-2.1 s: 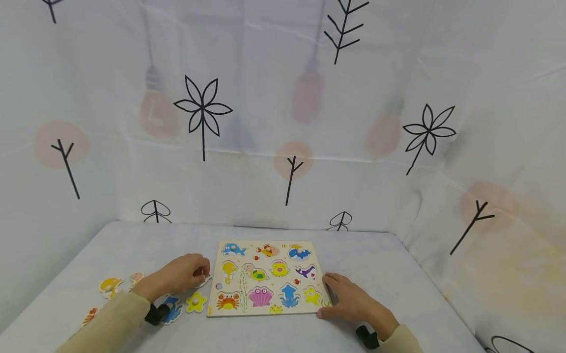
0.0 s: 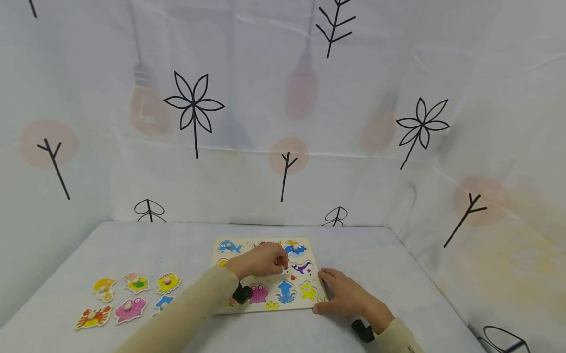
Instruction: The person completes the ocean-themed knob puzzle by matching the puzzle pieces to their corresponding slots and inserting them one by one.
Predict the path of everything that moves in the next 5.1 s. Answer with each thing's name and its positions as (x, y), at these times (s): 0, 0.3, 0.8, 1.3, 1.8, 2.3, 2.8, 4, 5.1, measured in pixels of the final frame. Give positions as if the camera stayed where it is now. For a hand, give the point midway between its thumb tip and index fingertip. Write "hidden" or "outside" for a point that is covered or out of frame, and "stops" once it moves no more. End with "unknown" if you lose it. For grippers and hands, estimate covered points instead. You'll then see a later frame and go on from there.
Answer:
purple and white whale puzzle piece: (283, 271) (292, 271) (304, 268) (306, 269) (307, 269) (307, 269) (306, 268) stops
left hand: (292, 272) (299, 273) (309, 270) (312, 271) (314, 271) (314, 272) (313, 270) (267, 286) (208, 285)

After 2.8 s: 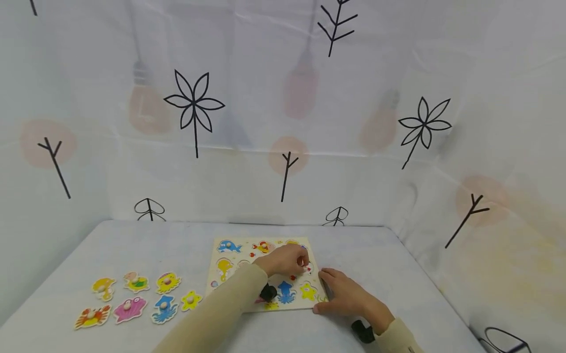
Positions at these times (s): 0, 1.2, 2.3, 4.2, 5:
left hand: (313, 271) (267, 286) (208, 285) (178, 284) (180, 282)

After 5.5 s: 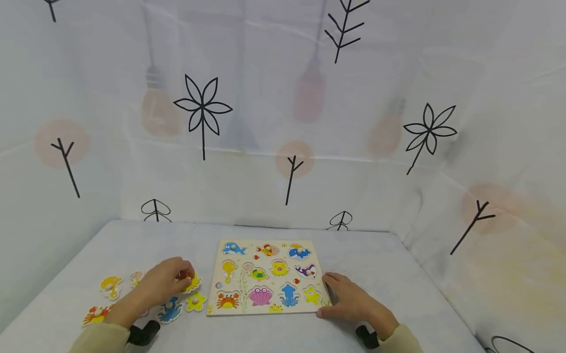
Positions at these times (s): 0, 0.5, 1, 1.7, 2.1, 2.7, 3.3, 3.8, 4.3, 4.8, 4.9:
round yellow pufferfish puzzle piece: (191, 282) (220, 282) (246, 278) (269, 273) (279, 270) stops
left hand: (200, 282) (228, 282) (253, 279) (278, 274) (285, 271) (289, 269) (290, 269) (290, 270) (290, 270) (279, 271) (276, 273)

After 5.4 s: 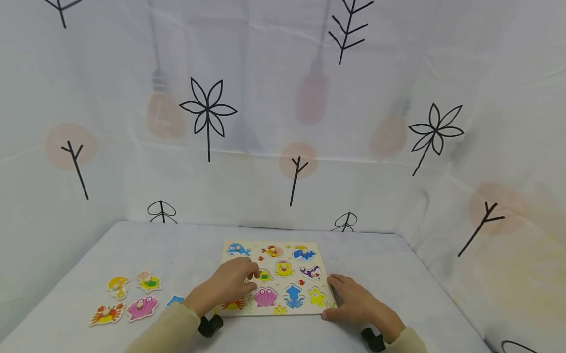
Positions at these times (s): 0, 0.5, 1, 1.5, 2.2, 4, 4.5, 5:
green turtle puzzle piece: (149, 282) (149, 282) (149, 282) (150, 283) (151, 283) (191, 275) (217, 273) (239, 272)
left hand: (265, 285) (236, 286) (203, 285) (179, 286) (155, 284) (198, 277) (224, 273) (248, 271)

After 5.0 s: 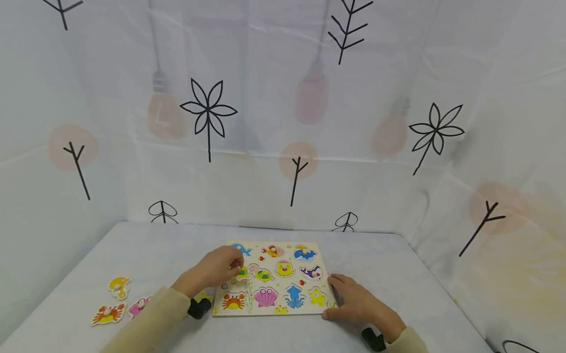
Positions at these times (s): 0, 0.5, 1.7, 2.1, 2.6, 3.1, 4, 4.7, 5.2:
green turtle puzzle piece: (240, 272) (255, 273) (264, 274) stops
left hand: (248, 271) (263, 273) (271, 274) (270, 274) (260, 277) (234, 284) (163, 287) (132, 286) (131, 288)

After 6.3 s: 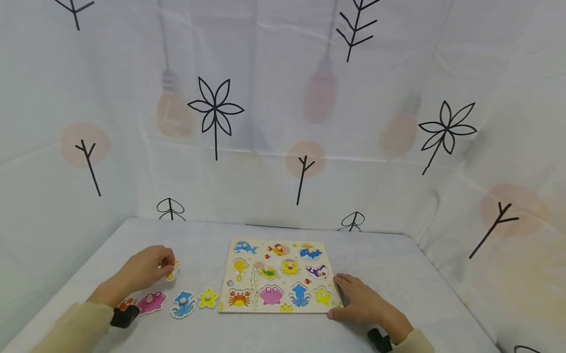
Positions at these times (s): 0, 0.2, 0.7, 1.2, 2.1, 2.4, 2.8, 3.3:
yellow seahorse puzzle piece: (172, 270) (187, 268) (214, 272) (230, 272) (240, 271) stops
left hand: (180, 272) (194, 271) (223, 274) (239, 273) (250, 272) (250, 272) (250, 272) (244, 272)

